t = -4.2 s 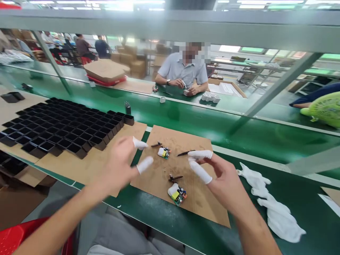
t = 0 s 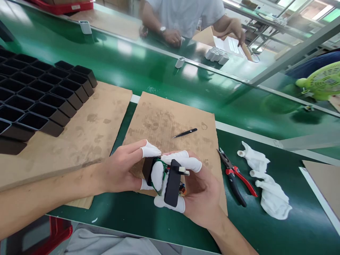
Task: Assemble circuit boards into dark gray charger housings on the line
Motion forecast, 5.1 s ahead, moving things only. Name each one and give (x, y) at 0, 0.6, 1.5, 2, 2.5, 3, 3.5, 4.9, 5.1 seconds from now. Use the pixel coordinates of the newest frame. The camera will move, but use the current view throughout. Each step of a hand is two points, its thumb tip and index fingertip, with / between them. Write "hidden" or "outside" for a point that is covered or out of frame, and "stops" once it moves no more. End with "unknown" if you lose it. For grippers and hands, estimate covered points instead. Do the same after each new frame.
green circuit board with white pad and black plug cap: (162, 178) (184, 180) (162, 178) (161, 177) (173, 170) (167, 177) (161, 175) (167, 176) (163, 173)
left hand: (157, 179)/(163, 160) (165, 187)/(162, 156) (159, 183)/(163, 161) (158, 181)/(162, 160) (164, 185)/(160, 158) (161, 184)/(162, 161) (158, 182)/(160, 160) (160, 181)/(163, 159) (156, 179)/(161, 159)
right hand: (151, 205)/(167, 163) (188, 209)/(187, 163) (151, 203)/(167, 163) (149, 200)/(165, 163) (166, 196)/(175, 159) (157, 203)/(174, 161) (149, 197)/(164, 163) (157, 206)/(174, 164) (152, 196)/(168, 161)

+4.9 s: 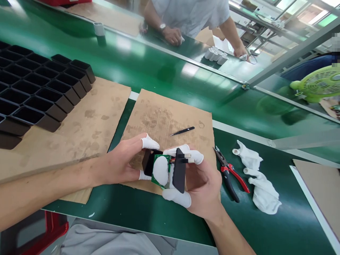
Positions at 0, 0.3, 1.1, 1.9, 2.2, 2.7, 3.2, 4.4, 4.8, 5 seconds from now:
green circuit board with white pad and black plug cap: (165, 171) (161, 168) (158, 166) (155, 158) (157, 164) stops
left hand: (158, 176)/(161, 155) (154, 174)/(159, 155) (153, 170)/(158, 154) (162, 185)/(154, 156) (159, 181)/(157, 159) (157, 172)/(159, 157) (151, 168)/(154, 159) (158, 175)/(156, 158) (155, 171)/(154, 158) (153, 171)/(150, 159)
right hand: (155, 199)/(172, 159) (150, 190)/(166, 156) (147, 187)/(161, 156) (152, 166)/(160, 141) (166, 154)/(162, 143) (155, 167)/(158, 146) (151, 170)/(153, 144) (160, 162)/(159, 144) (150, 169)/(155, 142) (148, 171)/(152, 145)

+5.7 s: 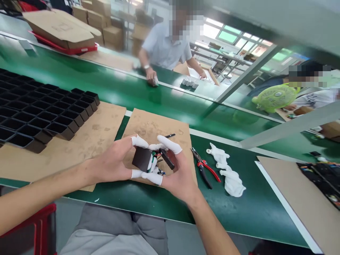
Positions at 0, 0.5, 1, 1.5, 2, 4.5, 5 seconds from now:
green circuit board with white pad and black plug cap: (155, 161) (135, 220) (121, 236) (104, 254) outside hidden (157, 159)
dark gray charger housing: (142, 159) (110, 220) outside outside outside hidden (148, 160)
left hand: (144, 170)/(146, 149) (125, 234)/(112, 206) outside outside outside/(65, 243) unknown
right hand: (141, 177)/(157, 137) (121, 222)/(130, 212) (106, 227)/(104, 217) outside outside unknown

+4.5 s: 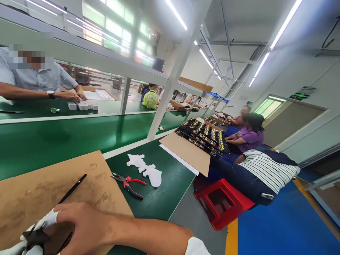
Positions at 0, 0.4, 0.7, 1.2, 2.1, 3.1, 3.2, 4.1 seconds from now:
green circuit board with white pad and black plug cap: hidden (32, 250) (26, 240) outside outside outside stops

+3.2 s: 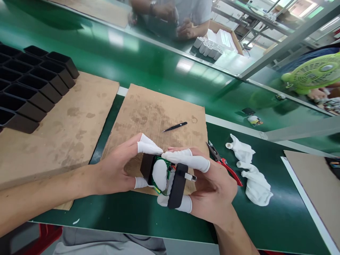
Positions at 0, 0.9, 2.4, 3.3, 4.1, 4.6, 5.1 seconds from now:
green circuit board with white pad and black plug cap: (164, 177) (163, 176) (163, 175) (155, 173) (157, 166) stops
left hand: (154, 181)/(163, 156) (155, 184)/(164, 158) (155, 183)/(164, 156) (157, 190)/(160, 159) (148, 171)/(161, 147) (149, 173)/(161, 152) (154, 174)/(161, 155)
right hand: (155, 198)/(170, 158) (152, 193)/(162, 159) (154, 192)/(164, 158) (144, 185)/(157, 153) (158, 171)/(157, 148) (155, 170)/(156, 151) (163, 158)/(160, 147)

